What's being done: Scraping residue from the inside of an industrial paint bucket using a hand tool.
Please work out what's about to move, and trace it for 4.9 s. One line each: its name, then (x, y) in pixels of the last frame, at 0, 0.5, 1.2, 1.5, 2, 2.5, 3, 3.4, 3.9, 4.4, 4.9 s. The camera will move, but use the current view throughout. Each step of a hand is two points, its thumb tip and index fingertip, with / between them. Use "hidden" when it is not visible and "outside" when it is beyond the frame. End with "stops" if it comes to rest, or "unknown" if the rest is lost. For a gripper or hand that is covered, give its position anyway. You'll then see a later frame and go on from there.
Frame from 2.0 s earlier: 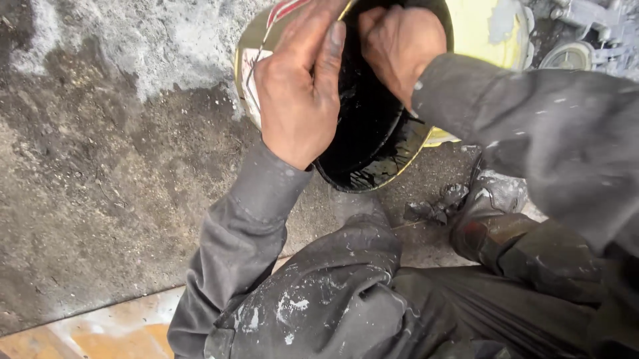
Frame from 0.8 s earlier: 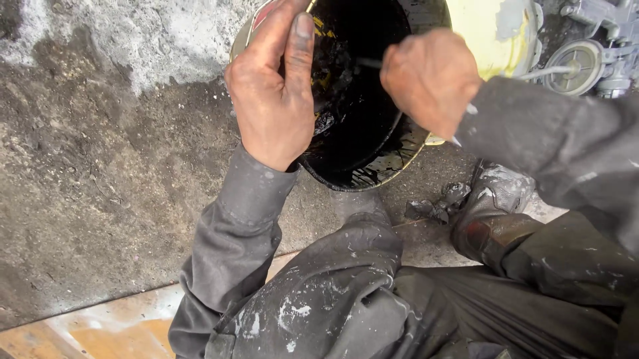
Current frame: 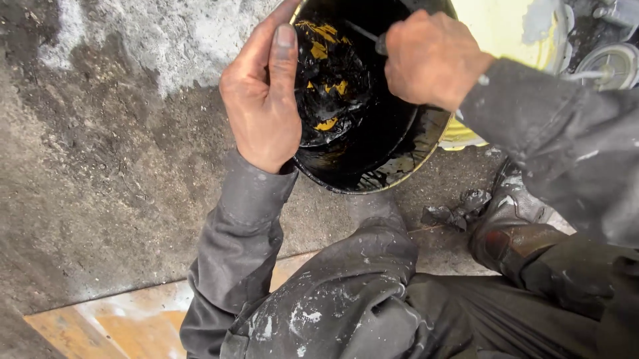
metal paint can with black residue: (361, 80) (370, 68) (378, 77) (390, 84) (411, 74) (409, 75) (390, 69) (384, 72) (384, 74) (387, 73) (380, 75)
screwdriver-like metal scraping tool: (377, 42) hidden hidden hidden hidden (357, 98) (351, 84) (360, 102) (356, 101) (348, 74) (341, 73)
left hand: (290, 41)/(296, 1) (289, 35)/outside (296, 48)/outside (314, 55)/(311, 7) (380, 12)/outside outside outside outside outside outside outside
right hand: (405, 64)/(421, 74) (331, 93)/(336, 91) (334, 100)/(339, 98) (359, 129)/(360, 131) (362, 68)/(374, 67) (393, 105)/(397, 98) (378, 79)/(386, 69) (408, 115)/(405, 114) (384, 107)/(387, 105) (383, 84)/(390, 78) (359, 68)/(374, 71)

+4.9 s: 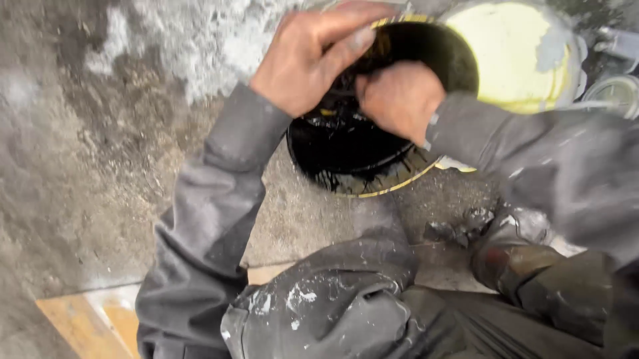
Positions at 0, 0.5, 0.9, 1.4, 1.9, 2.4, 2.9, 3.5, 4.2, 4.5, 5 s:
metal paint can with black residue: (379, 100) (380, 86) (376, 85) (381, 87) (382, 87) (386, 84) (387, 82) (393, 80) (400, 79) (392, 84) (393, 87)
screwdriver-like metal scraping tool: (351, 94) (354, 84) (355, 76) (348, 94) (356, 87) (365, 81) (374, 74) (396, 34) (377, 47) (369, 54) (366, 57)
left hand: (369, 35)/(390, 11) (354, 13)/outside (348, 11)/outside (358, 15)/(369, 2) (362, 13)/(370, 6) (368, 16)/outside (363, 2)/outside outside outside (363, 1)/(366, 3) (363, 4)/(370, 1)
right hand: (368, 90)/(382, 93) (384, 88)/(390, 76) (383, 82)/(387, 78) (371, 96)/(377, 88) (373, 76)/(380, 60) (373, 62)/(377, 44) (410, 76)/(411, 67) (421, 32)/(437, 57) (388, 21)/(402, 38) (400, 56)/(401, 42) (403, 48)/(422, 48)

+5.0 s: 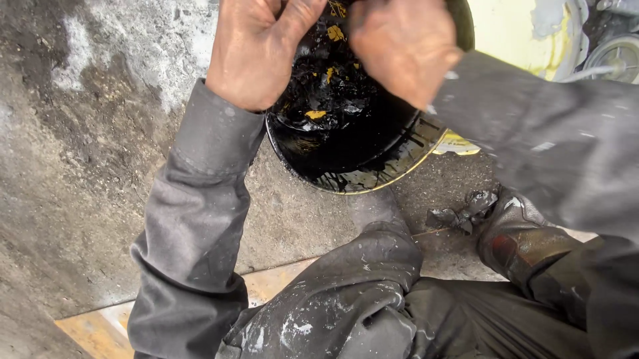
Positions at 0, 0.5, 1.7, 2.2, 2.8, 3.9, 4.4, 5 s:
metal paint can with black residue: (367, 80) (359, 81) (389, 88) (391, 94) (386, 102) (390, 97) (386, 101) (392, 106)
screwdriver-like metal scraping tool: (341, 46) (339, 50) (377, 128) (382, 138) (378, 162) (358, 142) (371, 145) (380, 145)
left hand: outside (300, 12)/outside (367, 31)/(378, 3) (382, 31)/(396, 9) (390, 48)/(409, 10) (373, 63)/(388, 26) (375, 62)/(385, 25) (349, 62)/(354, 20)
right hand: (381, 31)/(400, 28) (368, 60)/(375, 56) (399, 132)/(346, 107) (372, 143)/(346, 116) (399, 172)/(400, 154) (379, 153)/(388, 156) (409, 167)/(408, 168) (403, 150)/(418, 155)

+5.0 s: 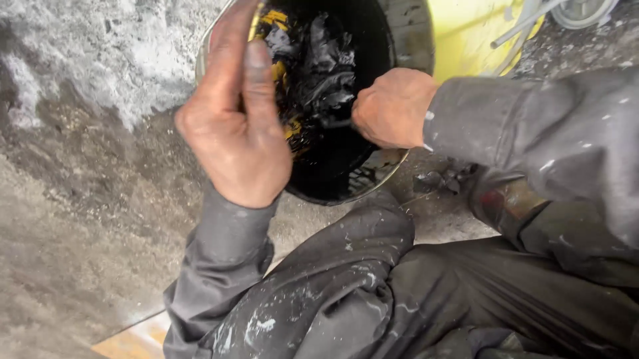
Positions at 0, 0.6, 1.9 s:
metal paint can with black residue: (321, 88) (325, 88) (360, 72)
screwdriver-like metal scraping tool: (345, 123) (343, 130) (447, 74)
left hand: (262, 51)/(250, 3) (268, 60)/(257, 10) (313, 154)/(306, 113)
right hand: (370, 123)/(386, 125) (377, 137)/(390, 139) (498, 90)/(519, 62)

